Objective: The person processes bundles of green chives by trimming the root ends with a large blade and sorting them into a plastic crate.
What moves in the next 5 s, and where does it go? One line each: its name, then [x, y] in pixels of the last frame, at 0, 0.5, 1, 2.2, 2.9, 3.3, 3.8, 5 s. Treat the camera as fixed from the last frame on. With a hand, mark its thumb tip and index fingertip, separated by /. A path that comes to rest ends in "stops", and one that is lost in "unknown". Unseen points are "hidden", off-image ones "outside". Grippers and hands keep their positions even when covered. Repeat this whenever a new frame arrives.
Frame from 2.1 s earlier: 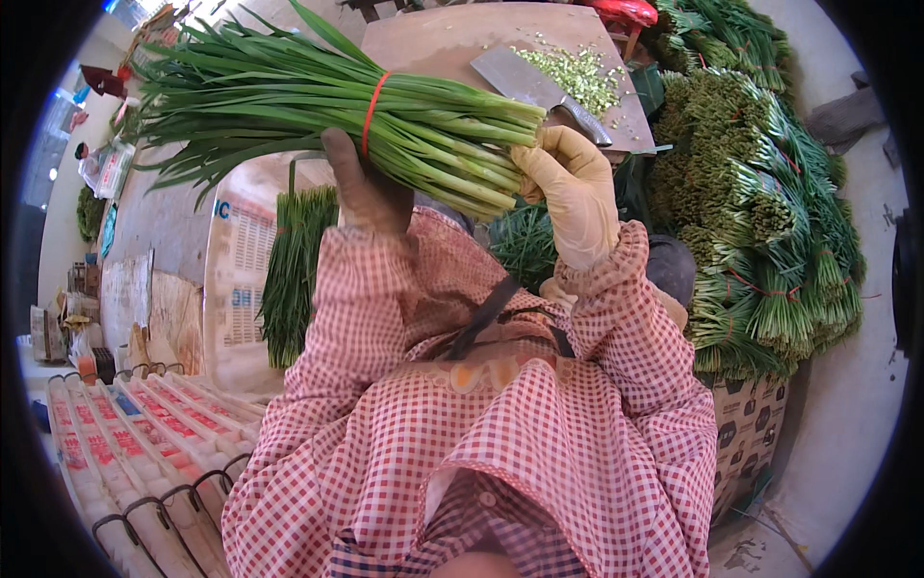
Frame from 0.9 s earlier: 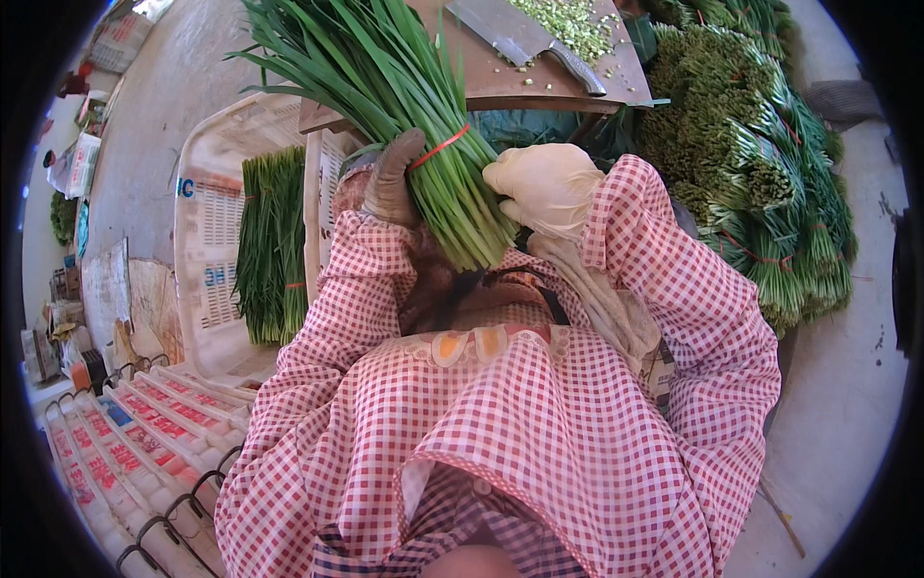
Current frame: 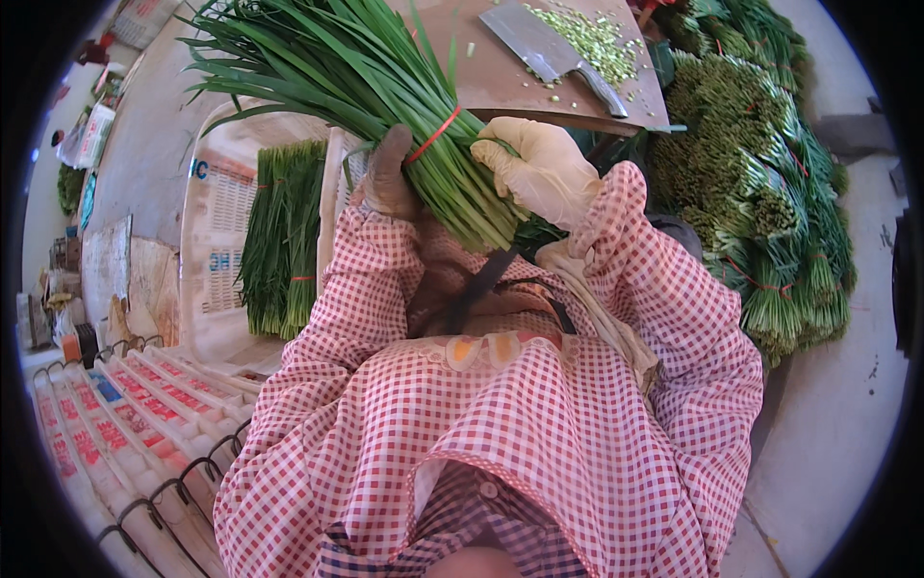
bundle of green chives with red tie: [406, 104] [275, 48] [382, 60] [376, 86] [386, 98] [361, 101] [414, 101] [406, 103]
left hand: [398, 127]/[426, 103] [250, 63]/[300, 34] [374, 62]/[395, 57] [379, 103]/[384, 74] [385, 121]/[397, 82] [360, 119]/[372, 85] [410, 113]/[431, 96] [413, 130]/[422, 99]
right hand: [478, 154]/[478, 156] [591, 242]/[590, 213] [472, 136]/[458, 114] [491, 195]/[496, 182] [479, 196]/[472, 208] [519, 227]/[519, 230] [502, 197]/[488, 179] [508, 204]/[512, 190]

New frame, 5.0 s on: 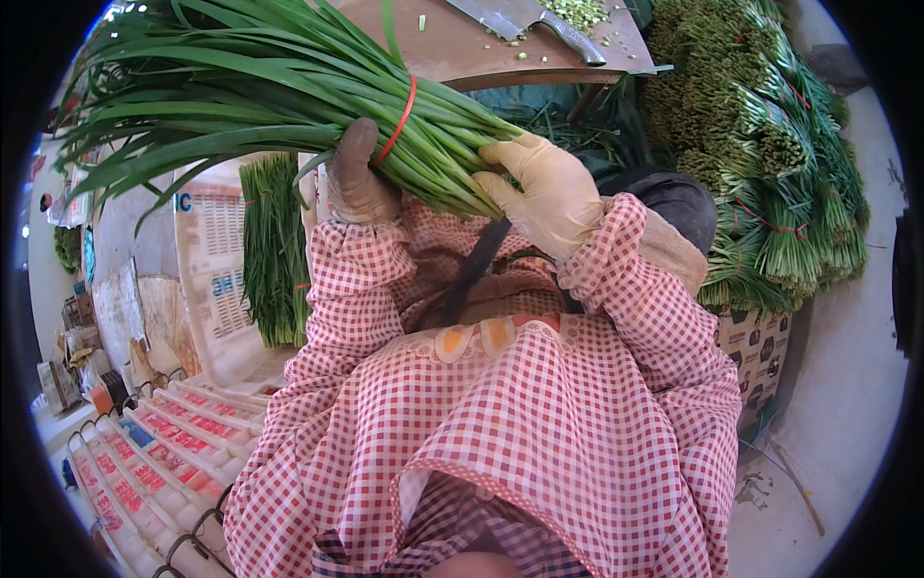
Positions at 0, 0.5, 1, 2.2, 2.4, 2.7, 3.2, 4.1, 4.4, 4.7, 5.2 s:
bundle of green chives with red tie: [351, 98] [354, 105] [363, 117] [368, 121] [363, 122] [359, 126] [342, 125] [366, 221] [375, 218] [351, 233] [350, 236]
left hand: [362, 125]/[369, 88] [360, 143]/[365, 88] [363, 156]/[379, 90] [375, 144]/[393, 109] [370, 146]/[386, 106] [366, 149]/[381, 108] [342, 140]/[369, 105] [410, 318]/[405, 311] [373, 262]/[360, 235] [455, 249]/[454, 229] [457, 252]/[454, 234]
right hand: [483, 181]/[487, 164] [482, 198]/[476, 196] [483, 219]/[467, 234] [480, 181]/[479, 192] [471, 191]/[471, 206] [475, 212]/[483, 214] [483, 181]/[485, 167] [489, 227]/[488, 218] [493, 225]/[489, 216] [480, 242]/[479, 237] [488, 231]/[483, 220]

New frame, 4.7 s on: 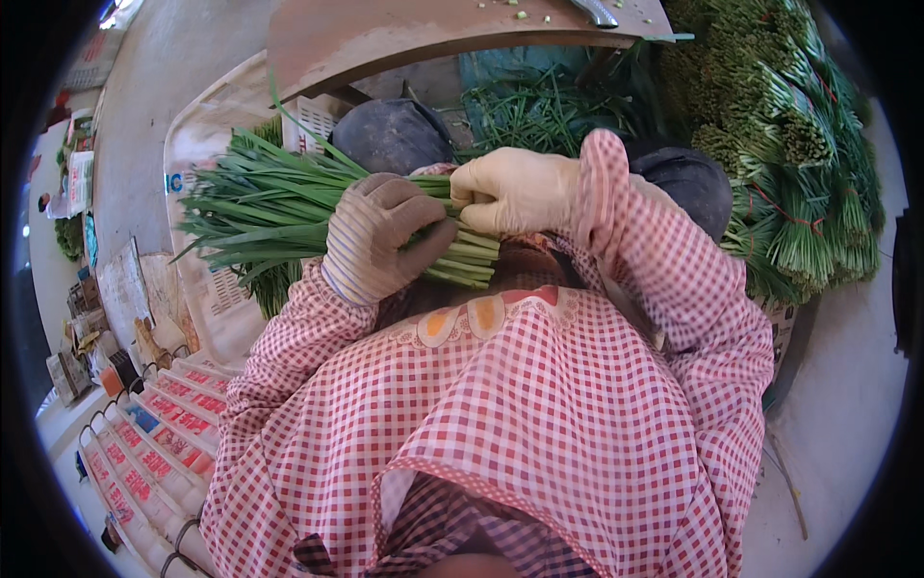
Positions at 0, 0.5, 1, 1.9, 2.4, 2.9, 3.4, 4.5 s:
bundle of green chives with red tie: [329, 214] [329, 215] [332, 212] [329, 217] [328, 214] [339, 211] [339, 201] [359, 196]
left hand: [441, 229]/[440, 208] [445, 232]/[441, 212] [444, 229]/[443, 208] [435, 271]/[444, 189] [422, 263]/[434, 155] [425, 259]/[434, 156] [426, 253]/[437, 156] [373, 240]/[384, 142]
right hand: [469, 221]/[470, 213] [480, 208]/[476, 194] [515, 182]/[512, 171] [509, 234]/[512, 220] [491, 221]/[488, 203] [475, 216]/[483, 208] [483, 222]/[466, 219] [462, 207]/[437, 112]

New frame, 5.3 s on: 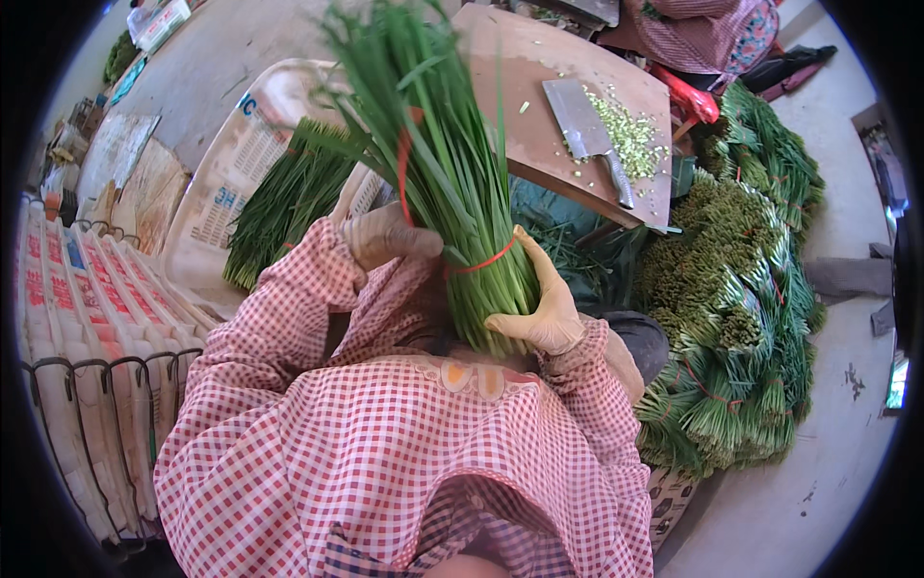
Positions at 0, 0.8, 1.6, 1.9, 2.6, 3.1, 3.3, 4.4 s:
bundle of green chives with red tie: [456, 210] [491, 176] [503, 200] [513, 199] [545, 206] [569, 219] [560, 218] [560, 207]
left hand: [451, 254]/[469, 195] [456, 156]/[508, 164] [456, 178]/[528, 192] [479, 165]/[545, 189] [508, 240]/[547, 236] [546, 254]/[569, 242] [535, 251]/[559, 239] [557, 186]/[562, 161]
right hand: [496, 317]/[520, 228] [521, 226]/[537, 179] [552, 252]/[565, 250] [614, 287]/[624, 262] [650, 184]/[642, 189] [631, 156]/[627, 141] [671, 134]/[667, 129] [583, 188]/[594, 170]

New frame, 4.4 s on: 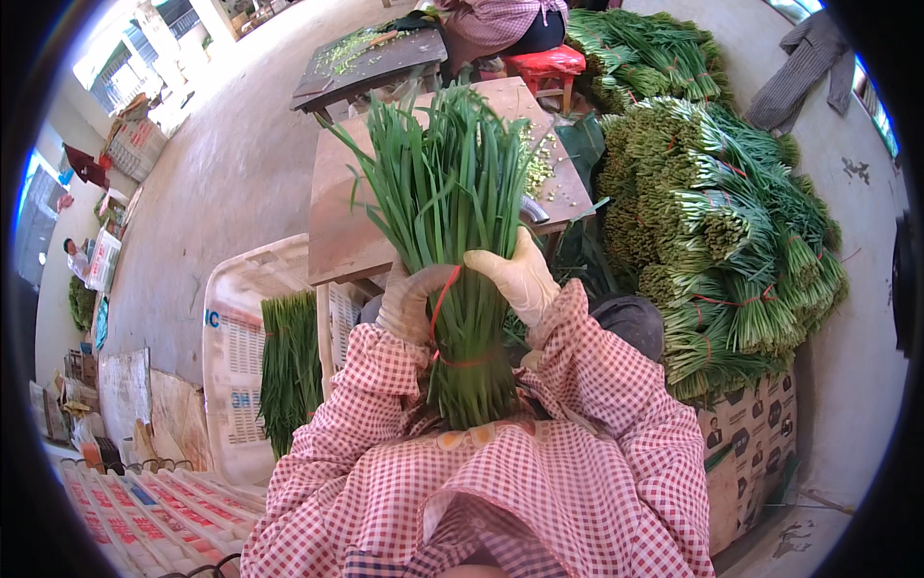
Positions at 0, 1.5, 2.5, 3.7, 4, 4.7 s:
bundle of green chives with red tie: [465, 282] [694, 280] [433, 374] [428, 387] [426, 386] [434, 386]
left hand: [448, 271]/[446, 240] [601, 191]/[618, 183] [410, 397]/[425, 362] [407, 369]/[407, 353] [406, 370]/[407, 354] [408, 378]/[407, 359]
right hand: [469, 257]/[478, 226] [665, 357]/[662, 286] [577, 319]/[564, 316] [514, 340]/[516, 333] [500, 345]/[499, 329] [565, 287]/[554, 286]

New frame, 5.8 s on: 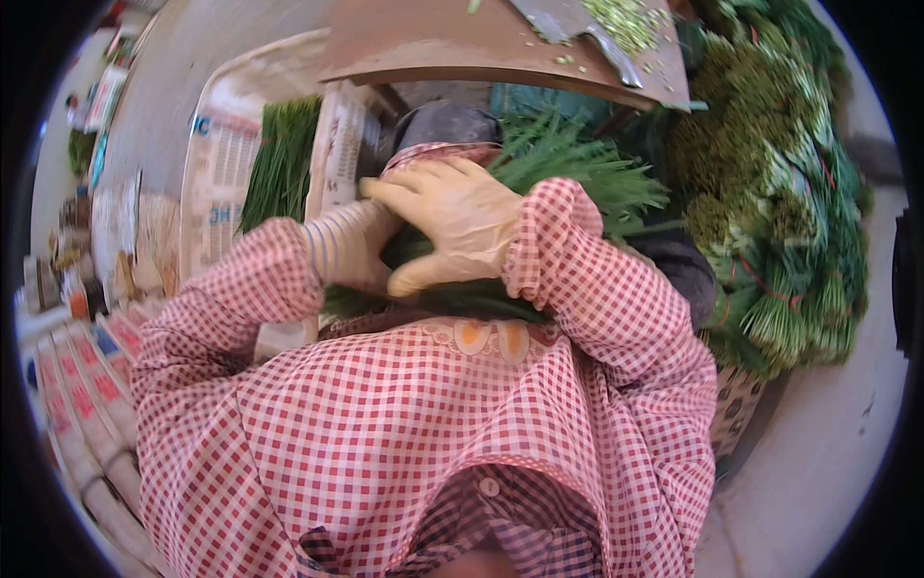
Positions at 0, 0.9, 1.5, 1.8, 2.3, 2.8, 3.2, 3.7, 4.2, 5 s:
bundle of green chives with red tie: [469, 260] [408, 249] [429, 236] [423, 227] [440, 220] [742, 164] [792, 562] [593, 562] [558, 468] hidden
left hand: [403, 291]/[426, 211] [301, 224]/[335, 215] [312, 190]/[355, 199] [314, 182]/[358, 192] [317, 169]/[360, 174] [407, 24]/outside [731, 316]/[740, 264] [517, 100]/[511, 98] [490, 150]/[491, 137] [474, 243]/[472, 217]
right hand: [412, 270]/[389, 185] [402, 240]/[368, 189] [378, 181]/[374, 170] [347, 168]/[343, 157] [446, 228]/[444, 127] [709, 243]/[752, 74] unknown

